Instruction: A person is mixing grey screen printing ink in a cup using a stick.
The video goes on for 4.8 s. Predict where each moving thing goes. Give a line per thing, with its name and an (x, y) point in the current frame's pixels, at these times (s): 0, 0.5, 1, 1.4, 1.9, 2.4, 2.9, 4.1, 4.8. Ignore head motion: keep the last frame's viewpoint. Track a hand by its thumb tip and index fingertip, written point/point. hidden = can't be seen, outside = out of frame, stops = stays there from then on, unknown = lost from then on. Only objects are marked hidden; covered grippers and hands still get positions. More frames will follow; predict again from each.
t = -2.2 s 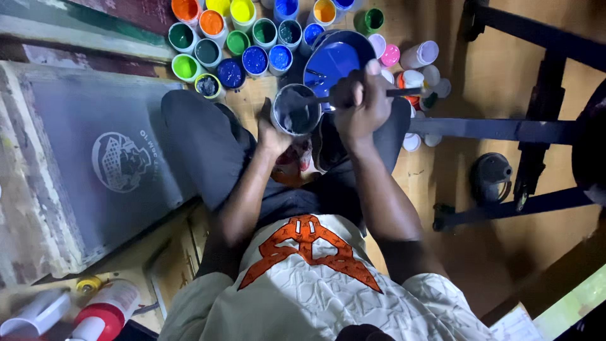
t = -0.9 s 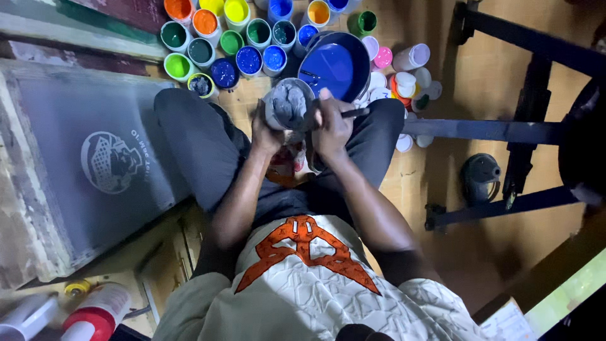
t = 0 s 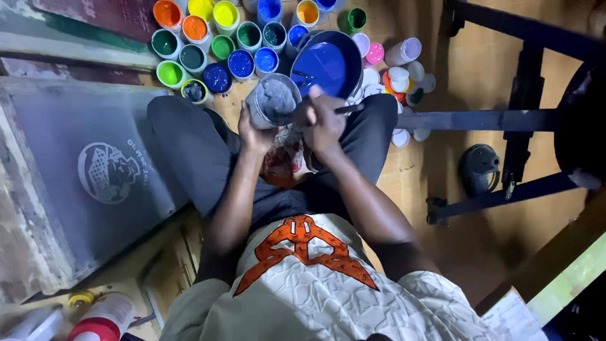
cup of grey ink: (275, 101) (283, 111) (281, 105) (286, 107) (287, 109) (282, 100) (287, 110) (282, 101) (289, 106)
dark mixing stick: (324, 114) (338, 98) (327, 103) (328, 100) (337, 87) (323, 115) (340, 86) (320, 119) (335, 94)
left hand: (243, 98)/(262, 93) (252, 104)/(281, 96) (253, 99)/(272, 95) (255, 105)/(274, 99) (260, 104)/(278, 96) (253, 101)/(272, 95) (257, 100)/(273, 96) (252, 100)/(277, 93) (254, 103)/(285, 97)
right hand: (309, 87)/(307, 123) (334, 68)/(328, 103) (322, 73)/(317, 111) (329, 76)/(326, 107) (340, 57)/(334, 97) (318, 94)/(319, 124) (337, 62)/(342, 98) (314, 101)/(321, 128) (329, 70)/(333, 103)

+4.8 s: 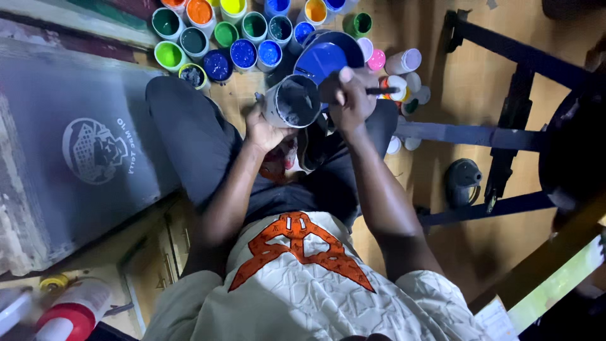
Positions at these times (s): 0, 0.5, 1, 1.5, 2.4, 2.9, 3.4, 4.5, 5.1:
dark mixing stick: (346, 93) (350, 95) (329, 118) (351, 89) (347, 102) (345, 99) (330, 110) (347, 96) (339, 99)
left hand: (257, 94)/(288, 91) (263, 92)/(279, 91) (258, 93)/(280, 87) (258, 92)/(280, 91) (262, 95)/(283, 91) (262, 90)/(279, 88) (258, 91)/(279, 88) (260, 92)/(274, 89) (253, 88)/(280, 84)
right hand: (343, 69)/(342, 102) (351, 67)/(348, 106) (320, 94)/(321, 126) (350, 57)/(344, 98) (361, 76)/(343, 98) (350, 74)/(341, 104) (326, 89)/(327, 117) (357, 67)/(341, 99) (359, 68)/(338, 101)

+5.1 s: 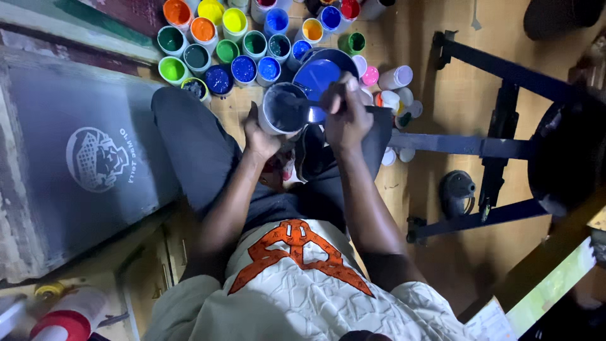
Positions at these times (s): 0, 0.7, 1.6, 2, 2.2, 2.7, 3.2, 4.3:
cup of grey ink: (284, 109) (282, 110) (284, 112) (285, 115) (282, 111) (288, 118) (285, 112) (296, 122)
dark mixing stick: (337, 107) (323, 121) (339, 112) (336, 102) (327, 121) (350, 103) (327, 129) (343, 112)
left hand: (255, 100)/(281, 97) (249, 99)/(270, 94) (254, 104)/(268, 92) (252, 104)/(269, 91) (248, 100)/(266, 92) (256, 98)/(273, 93) (256, 97)/(268, 92) (269, 105)/(281, 102)
right hand: (356, 78)/(336, 108) (332, 89)/(316, 126) (351, 80)/(340, 115) (354, 76)/(336, 110) (335, 91)/(321, 127) (370, 70)/(349, 109) (331, 100)/(315, 134) (360, 80)/(338, 119)

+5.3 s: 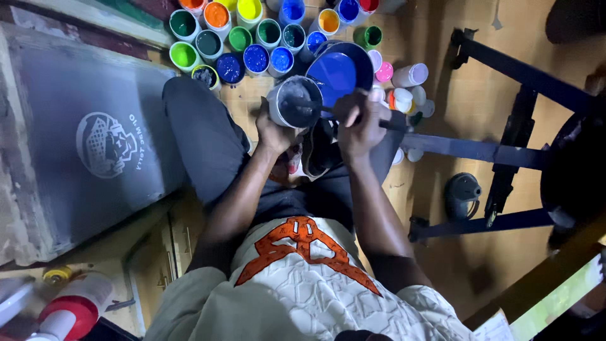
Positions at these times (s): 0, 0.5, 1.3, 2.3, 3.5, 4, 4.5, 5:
dark mixing stick: (347, 116) (348, 126) (333, 132) (337, 123) (351, 112) (337, 125) (367, 104) (337, 125)
left hand: (265, 96)/(289, 90) (266, 90)/(281, 88) (269, 94)/(283, 89) (265, 93)/(280, 87) (260, 87)/(272, 81) (265, 95)/(278, 88) (267, 93)/(282, 90) (261, 96)/(285, 86)
right hand: (373, 92)/(343, 127) (357, 94)/(339, 125) (336, 101)/(319, 136) (339, 91)/(321, 126) (366, 85)/(351, 116) (332, 107)/(324, 131) (384, 74)/(369, 111) (336, 104)/(330, 135)

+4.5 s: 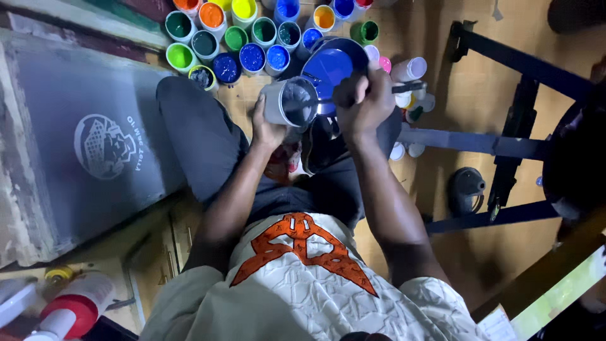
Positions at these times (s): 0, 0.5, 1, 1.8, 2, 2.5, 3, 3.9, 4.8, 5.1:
cup of grey ink: (291, 102) (281, 96) (288, 103) (290, 109) (290, 103) (285, 102) (287, 97) (295, 105) (287, 104) (281, 94)
dark mixing stick: (356, 96) (329, 119) (350, 89) (358, 106) (342, 105) (352, 98) (338, 103) (337, 85) (335, 104) (337, 79)
left hand: (260, 90)/(275, 87) (254, 94)/(278, 83) (252, 92)/(282, 81) (254, 95)/(285, 80) (264, 93)/(281, 76) (253, 98)/(269, 83) (257, 90)/(279, 84) (268, 93)/(288, 87) (260, 90)/(278, 88) (251, 83)/(279, 73)
right hand: (372, 64)/(359, 103) (327, 98)/(322, 129) (376, 46)/(357, 93) (395, 78)/(360, 122) (350, 81)/(340, 115) (368, 63)/(357, 105) (341, 78)/(329, 111) (343, 60)/(341, 88) (329, 88)/(331, 113) (354, 56)/(345, 80)

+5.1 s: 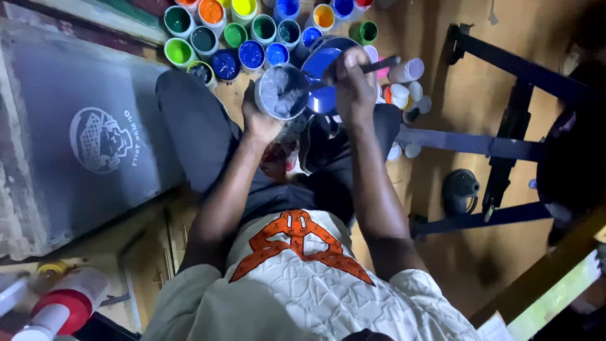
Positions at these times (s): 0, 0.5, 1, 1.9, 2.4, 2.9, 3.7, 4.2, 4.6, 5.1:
cup of grey ink: (282, 92) (233, 43) (252, 64) (244, 36) (254, 43) (244, 40) stops
dark mixing stick: (341, 78) (254, 18) (304, 10) outside outside outside outside outside outside outside
white spray bottle with blue trigger: hidden (281, 131) (286, 128) (314, 83) (299, 115) (304, 120) (307, 119) (301, 116) (309, 126) (302, 121)
left hand: (252, 80)/(281, 71) (217, 51)/(247, 40) (220, 62)/(238, 47) (210, 26)/(233, 16) (216, 35)/(236, 28) (210, 34)/(225, 25) (207, 31)/(229, 23) (210, 34)/(227, 26) (208, 34)/(224, 25) (210, 33)/(229, 24)
right hand: (358, 55)/(348, 79) (293, 128)/(299, 132) (271, 125)/(275, 120) (317, 118)/(318, 94) (289, 87)/(277, 56) (266, 81)/(279, 80) (273, 93)/(281, 83) (264, 84)/(275, 75) (269, 90)/(274, 94) (268, 80)/(272, 76)

